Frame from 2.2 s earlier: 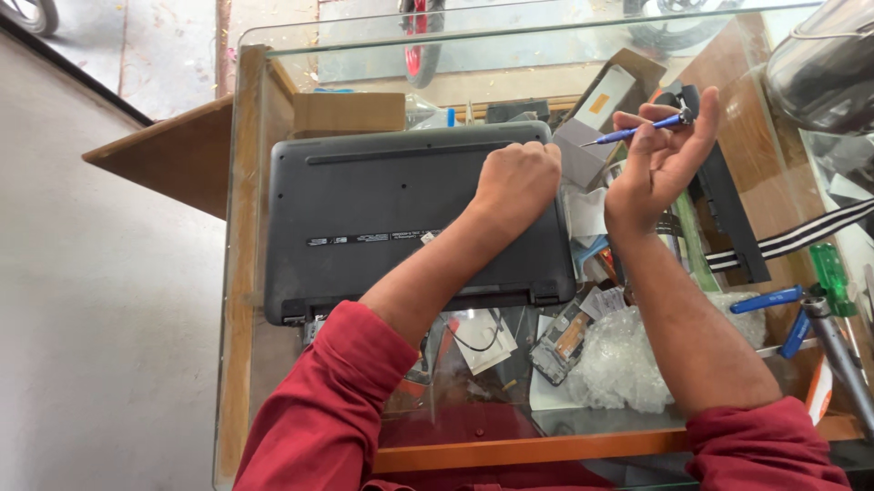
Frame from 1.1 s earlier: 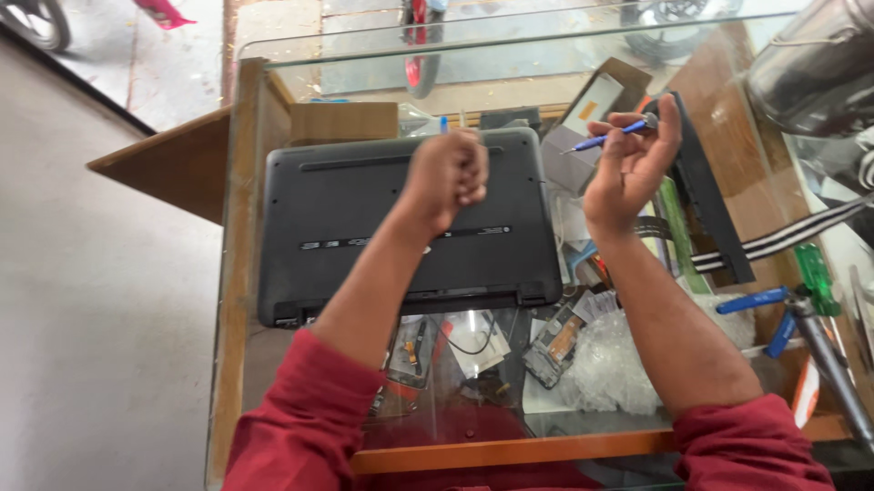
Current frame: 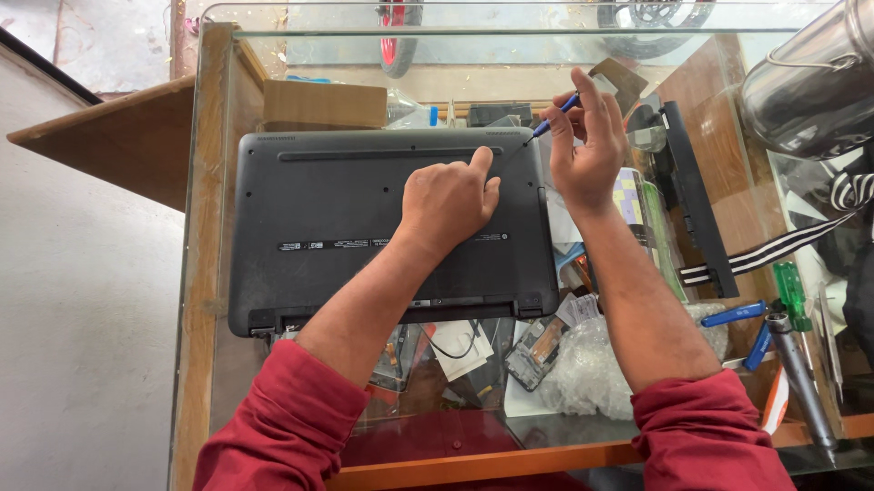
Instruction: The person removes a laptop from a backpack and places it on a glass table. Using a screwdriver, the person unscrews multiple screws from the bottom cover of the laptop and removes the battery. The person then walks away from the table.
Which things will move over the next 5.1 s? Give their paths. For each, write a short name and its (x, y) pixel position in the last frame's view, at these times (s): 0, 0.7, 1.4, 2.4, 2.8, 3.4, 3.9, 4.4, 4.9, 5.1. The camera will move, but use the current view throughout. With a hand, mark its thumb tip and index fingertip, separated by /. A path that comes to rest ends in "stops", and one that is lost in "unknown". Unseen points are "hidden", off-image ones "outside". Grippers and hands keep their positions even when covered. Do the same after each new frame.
blue precision screwdriver: (552, 120) (546, 107) (544, 120) (552, 123) (543, 125) (544, 128) (567, 118) (608, 108) (586, 112) (506, 121)
left hand: (494, 182)/(477, 170) (495, 181)/(478, 170) (527, 159)/(514, 136) (529, 162)/(522, 137) (530, 161)/(519, 137) (531, 162)/(521, 138) (528, 154)/(523, 140) (526, 134)/(524, 133) (357, 95)/(355, 120) (355, 110)/(353, 134)
right hand: (551, 108)/(576, 71) (517, 119)/(544, 74) (544, 106)/(559, 77) (556, 109)/(573, 79) (547, 113)/(562, 80) (550, 117)/(566, 83) (575, 111)/(618, 71) (612, 97)/(669, 63) (590, 98)/(644, 65) (512, 110)/(547, 66)

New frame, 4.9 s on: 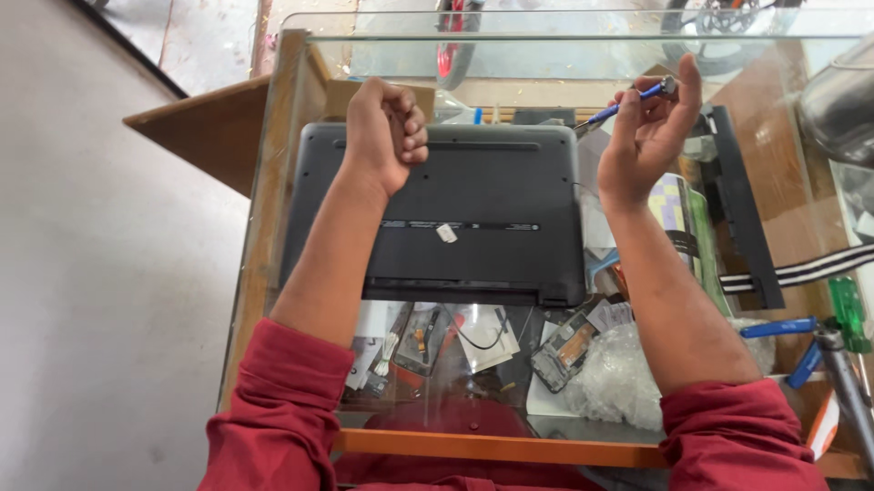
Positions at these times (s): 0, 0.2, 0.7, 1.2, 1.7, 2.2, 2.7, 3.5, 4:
blue precision screwdriver: (623, 106) (541, 112) (476, 107) (450, 108) (460, 105) (457, 115) (455, 110) (462, 118) (458, 118)
left hand: (403, 86)/(400, 108) (401, 100)/(398, 123) (437, 144)/(456, 129) (438, 153)/(455, 139) (433, 157)/(457, 129) (440, 152)/(453, 135) stops
right hand: (627, 93)/(684, 60) (547, 101)/(582, 58) (473, 100)/(487, 68) (429, 121)/(439, 76) (451, 111)/(453, 71) (460, 103)/(458, 78) (451, 109)/(451, 73) (459, 109)/(469, 66) (464, 102)/(461, 68)

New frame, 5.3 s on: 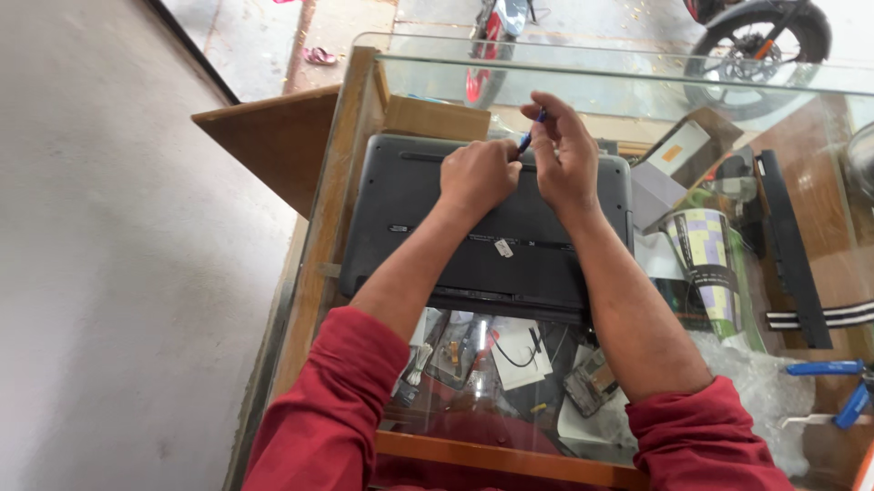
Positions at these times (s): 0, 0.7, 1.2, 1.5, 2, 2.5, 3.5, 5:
blue precision screwdriver: (530, 135) (585, 117) (588, 118) (590, 118) (586, 124) (587, 124) (583, 128) (501, 165)
left hand: (518, 166)/(514, 156) (511, 158)/(513, 156) (520, 156)/(518, 153) (520, 147)/(505, 142) (517, 154)/(507, 152) (513, 150)/(510, 149) (468, 136)/(471, 150) (491, 193)/(491, 179)
right hand: (534, 127)/(541, 95) (591, 112)/(618, 71) (592, 113)/(621, 71) (593, 113)/(623, 70) (592, 115)/(622, 70) (592, 114)/(622, 72) (591, 118)/(618, 75) (484, 176)/(496, 138)

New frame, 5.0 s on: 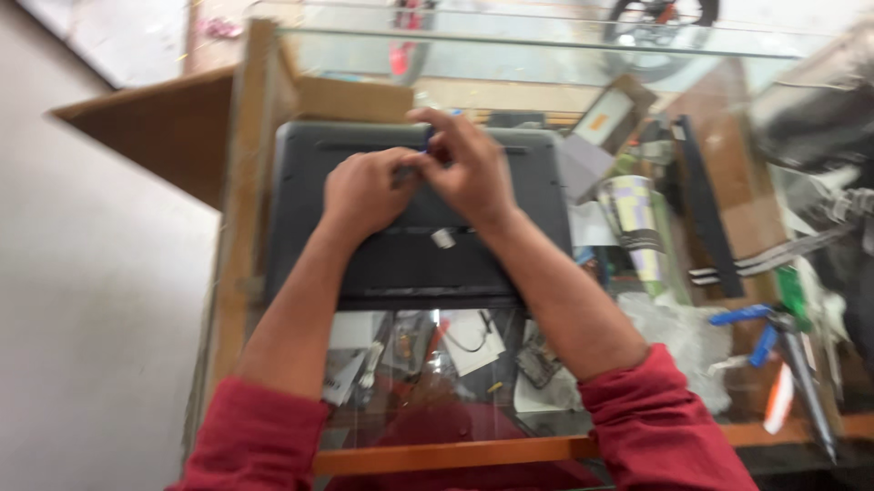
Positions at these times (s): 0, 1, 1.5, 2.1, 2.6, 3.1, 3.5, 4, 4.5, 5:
blue precision screwdriver: (426, 145) (420, 156) (423, 155) (425, 152) (430, 155) (426, 159) (427, 156) (439, 148) (435, 150) (421, 163)
left hand: (420, 175)/(418, 160) (423, 191)/(407, 175) (429, 189)/(415, 169) (433, 189)/(419, 170) (427, 208)/(409, 168) (431, 209)/(410, 164) (429, 209)/(410, 167) (431, 209)/(410, 166) (431, 207)/(411, 164) (419, 192)/(409, 161)
right hand: (409, 157)/(416, 115) (421, 152)/(408, 122) (423, 153)/(419, 122) (426, 152)/(425, 120) (441, 149)/(425, 109) (419, 157)/(425, 103) (430, 152)/(419, 113) (449, 139)/(449, 92) (442, 142)/(434, 98) (427, 155)/(416, 121)

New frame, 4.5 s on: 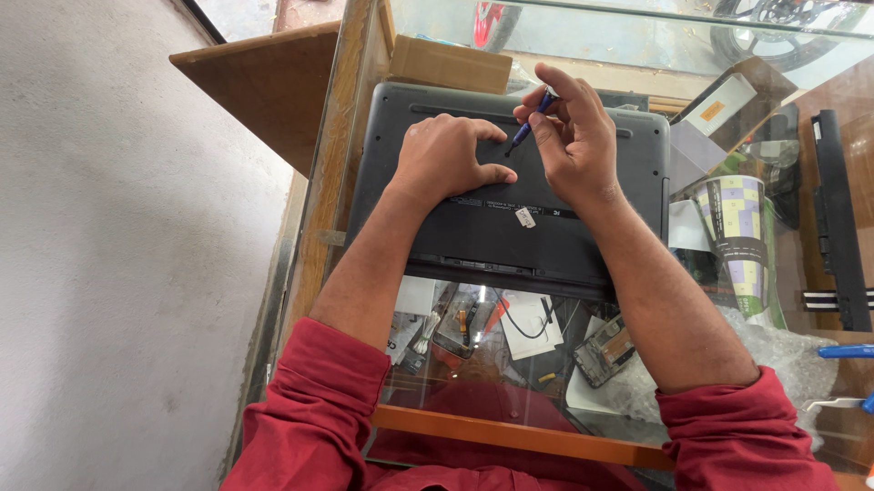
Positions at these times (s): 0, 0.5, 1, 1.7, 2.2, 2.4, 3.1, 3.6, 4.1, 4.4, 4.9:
blue precision screwdriver: (530, 123) (514, 135) (483, 111) (490, 112) (513, 119) (519, 119) (522, 111) (499, 104) (477, 91) (479, 95) (472, 125)
curved metal tweezers: (843, 402) (843, 402) (843, 402) (805, 380) (781, 365) (732, 379) (673, 332) (611, 73) (607, 113) (568, 109) (547, 117)
left hand: (514, 184)/(498, 137) (504, 166)/(497, 133) (466, 157)/(457, 139) (489, 149)/(468, 138) (511, 152)/(492, 139) (516, 149)/(496, 139) (518, 145)/(506, 136) (522, 131)/(496, 129) (512, 109)/(494, 117) (510, 107)/(501, 119) (482, 114)/(494, 134)
right hand: (538, 115)/(540, 66) (522, 127)/(519, 89) (483, 120)/(485, 82) (789, 337)/(811, 361) (712, 370)/(707, 365) (702, 361)/(727, 371) (687, 335)/(688, 283) (579, 90)/(581, 81) (569, 115)/(592, 103) (520, 146)/(557, 137) (505, 154)/(536, 148)

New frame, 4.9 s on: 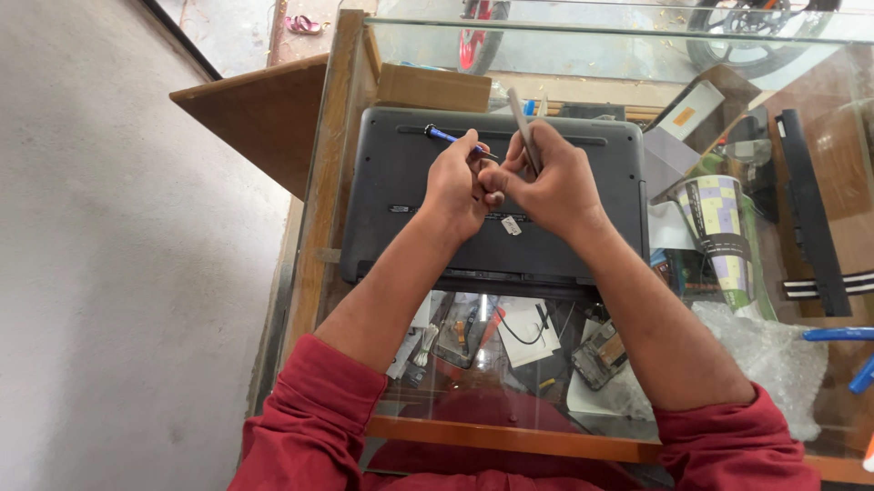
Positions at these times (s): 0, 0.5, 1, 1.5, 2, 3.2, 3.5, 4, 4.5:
blue precision screwdriver: (459, 143) (521, 138) (505, 135) (474, 132) (493, 117) (490, 120) (490, 119) (494, 118) (544, 140)
curved metal tweezers: (524, 132) (544, 128) (690, 173) (670, 175) stops
left hand: (468, 132)/(480, 150) (536, 184)/(503, 189) (521, 148)/(512, 175) (472, 123)/(489, 147) (482, 121)/(488, 160) (480, 123)/(484, 162) (481, 122)/(483, 161) (483, 121)/(482, 163) (534, 161)/(514, 187)
right hand: (491, 168)/(520, 161) (520, 147)/(525, 161) (663, 155)/(692, 152) (668, 138)/(700, 138) (674, 122)/(710, 118) (666, 122)/(699, 114) (668, 124)/(701, 115) (670, 126)/(703, 117) (587, 110)/(583, 128)

